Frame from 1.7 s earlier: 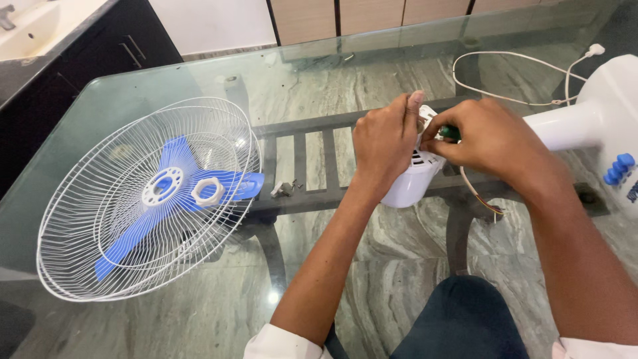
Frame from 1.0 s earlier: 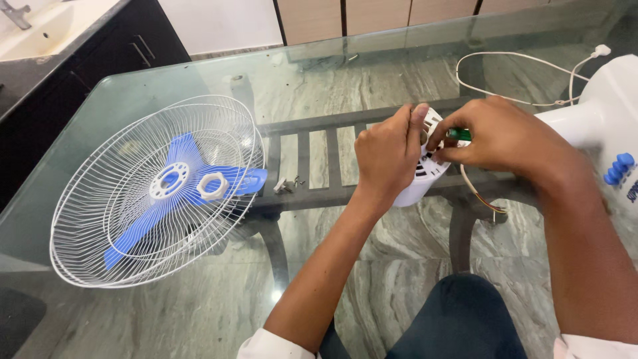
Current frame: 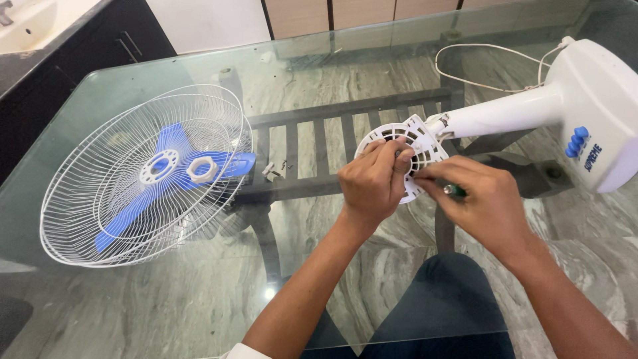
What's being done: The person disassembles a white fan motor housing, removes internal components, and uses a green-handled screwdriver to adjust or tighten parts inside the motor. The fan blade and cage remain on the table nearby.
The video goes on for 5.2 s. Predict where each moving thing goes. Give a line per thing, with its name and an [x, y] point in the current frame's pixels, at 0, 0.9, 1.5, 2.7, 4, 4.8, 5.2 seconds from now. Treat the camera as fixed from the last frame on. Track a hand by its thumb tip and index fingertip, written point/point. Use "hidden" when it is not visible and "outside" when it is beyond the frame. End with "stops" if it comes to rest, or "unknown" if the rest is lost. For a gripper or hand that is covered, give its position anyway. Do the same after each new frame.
green-handled screwdriver: [455, 190] [461, 195] [474, 207] [461, 214] [445, 216] [422, 202] [430, 193]
left hand: [410, 148]/[404, 147] [404, 148]/[405, 153] [435, 161]/[421, 157] [427, 161]/[419, 159] [418, 163]/[418, 159] [414, 158]/[415, 154] [413, 154]/[415, 153]
right hand: [422, 189]/[420, 175] [431, 186]/[426, 172] [443, 196]/[442, 183] [440, 191]/[443, 187] [418, 199]/[424, 194] [423, 210]/[416, 189] [412, 195]/[415, 179]

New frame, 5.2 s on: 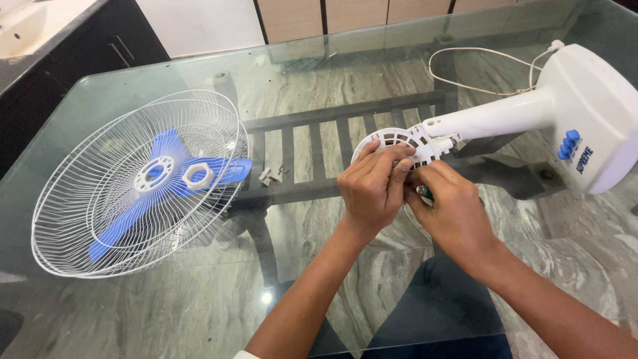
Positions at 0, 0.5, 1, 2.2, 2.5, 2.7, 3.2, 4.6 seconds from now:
white fan motor housing: [397, 160] [398, 158] [397, 158] [397, 159] [397, 159] [397, 158] [399, 159] [406, 133]
green-handled screwdriver: [425, 192] [430, 201] [424, 196] [427, 191] [429, 196] [427, 191] [430, 190] [476, 75]
left hand: [407, 153]/[409, 152] [409, 152]/[410, 151] [408, 149]/[408, 150] [406, 148]/[407, 149] [409, 149]/[408, 148] [410, 149]/[409, 149] [409, 147]/[408, 148] [412, 105]/[389, 78]
right hand: [407, 194]/[410, 179] [405, 199]/[408, 180] [402, 197]/[408, 178] [402, 193]/[411, 179] [406, 192]/[406, 176] [405, 192]/[411, 178] [406, 194]/[411, 174] [514, 26]/[484, 60]

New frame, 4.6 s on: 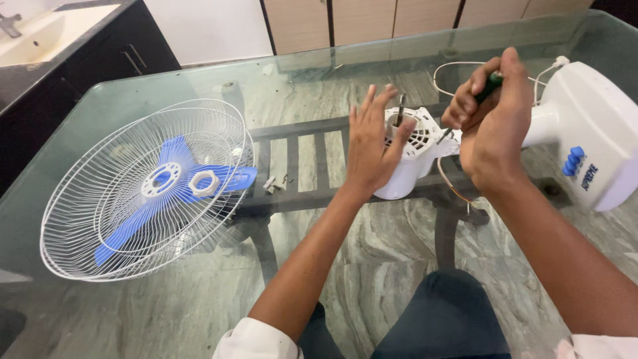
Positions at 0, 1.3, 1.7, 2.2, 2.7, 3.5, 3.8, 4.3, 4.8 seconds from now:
green-handled screwdriver: [478, 98] [435, 89] [436, 89] [436, 90] [428, 88] [415, 104] [419, 106] [417, 103] [418, 97]
left hand: [414, 124]/[392, 96] [418, 176]/[358, 118] stops
right hand: [516, 51]/[487, 83] [446, 49]/[452, 103] [445, 48]/[450, 101] [444, 49]/[451, 102] [433, 52]/[439, 101] [425, 93]/[405, 109] [427, 106]/[411, 116] [412, 102]/[415, 93] [399, 79]/[412, 84]

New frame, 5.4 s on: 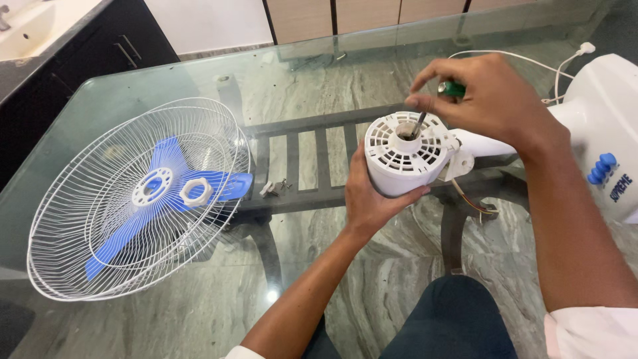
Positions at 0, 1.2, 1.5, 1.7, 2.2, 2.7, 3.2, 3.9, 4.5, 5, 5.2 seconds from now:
white fan motor housing: [406, 154] [410, 167] [413, 167] [414, 168] [416, 167] [414, 169] [411, 167] stops
green-handled screwdriver: [451, 90] [462, 124] [455, 139] [459, 142] [453, 144] [441, 138] [428, 132] [427, 139] [425, 138] [421, 136] [432, 139]
left hand: [427, 190]/[368, 134] [435, 120]/[428, 119] [438, 109]/[431, 117] [438, 105]/[436, 114] [439, 97]/[436, 112] [439, 101]/[431, 115] [435, 97]/[428, 107] [441, 104]/[430, 103] stops
right hand: [410, 105]/[417, 89] [437, 152]/[435, 137] [454, 153]/[427, 149] [464, 157]/[428, 155] [452, 163]/[434, 155] [433, 154]/[438, 150] [424, 147]/[422, 132] [424, 157]/[433, 142] [431, 145]/[439, 141] [416, 152]/[431, 142] [426, 153]/[431, 143]

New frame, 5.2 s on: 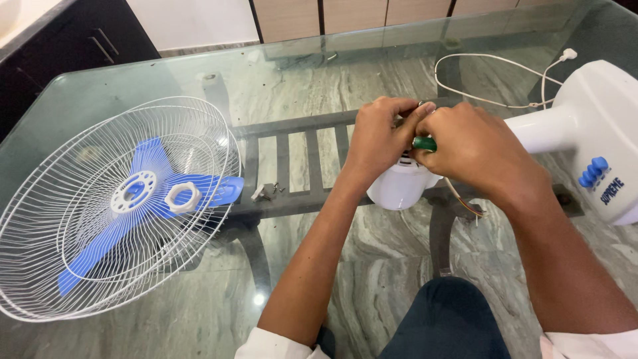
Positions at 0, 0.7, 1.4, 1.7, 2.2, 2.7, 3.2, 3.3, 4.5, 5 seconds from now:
white fan motor housing: [401, 173] [400, 173] [400, 172] [401, 172] [400, 173] [417, 162] [415, 165] [415, 165] [415, 166] [408, 186]
green-handled screwdriver: [425, 144] [422, 139] [422, 145] [421, 141] [420, 136] [488, 102] [500, 91] [502, 90] [508, 85] [500, 102]
small metal screw: hidden hidden hidden hidden hidden hidden [454, 108] [455, 106] [451, 92] [453, 109]
left hand: [431, 108]/[420, 109] [428, 106]/[418, 108] [431, 104]/[420, 111] [433, 103]/[425, 108] [429, 104]/[423, 109] [439, 110]/[423, 124] [449, 120]/[453, 97] [450, 113]/[454, 94] [434, 124]/[431, 120] [429, 142]/[422, 148]
right hand: [418, 158]/[423, 147] [413, 155]/[420, 145] [423, 156]/[422, 146] [419, 158]/[420, 142] [411, 148]/[422, 133] [456, 112]/[473, 93] [461, 109]/[469, 99] [460, 105]/[469, 98] [463, 95]/[467, 80] [460, 116]/[468, 102]

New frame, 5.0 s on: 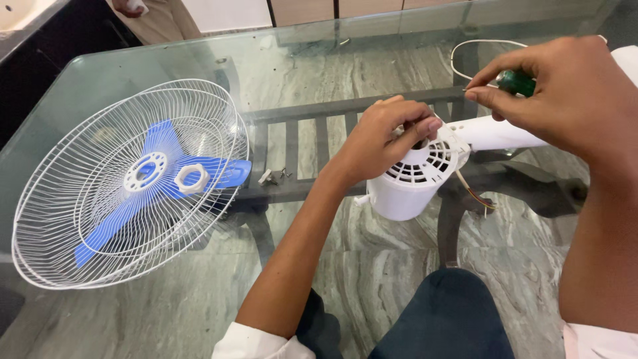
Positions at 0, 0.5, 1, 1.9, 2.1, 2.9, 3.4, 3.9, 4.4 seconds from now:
white fan motor housing: [414, 172] [407, 185] [402, 198] [399, 197] [399, 195] [408, 196] stops
green-handled screwdriver: [516, 83] [465, 177] [477, 209] [471, 207] [483, 203] [476, 256] [472, 260] [469, 260] [453, 256]
small metal screw: [465, 91] [425, 144] [442, 160] [438, 160] [430, 160] hidden hidden hidden hidden
left hand: [438, 125]/[430, 132] [420, 173]/[414, 164] [428, 202]/[427, 194] [420, 211]/[426, 207] [415, 203]/[416, 201] [438, 223]/[428, 209] [425, 203]/[421, 198] [440, 224]/[430, 212] [436, 219]/[426, 211]
right hand: [472, 98]/[482, 83] [430, 155]/[431, 135] [447, 170]/[456, 162] [440, 169]/[450, 159] [436, 175]/[442, 160] [445, 231]/[444, 213] [445, 244]/[439, 224] [453, 248]/[443, 225] [440, 248]/[427, 227]

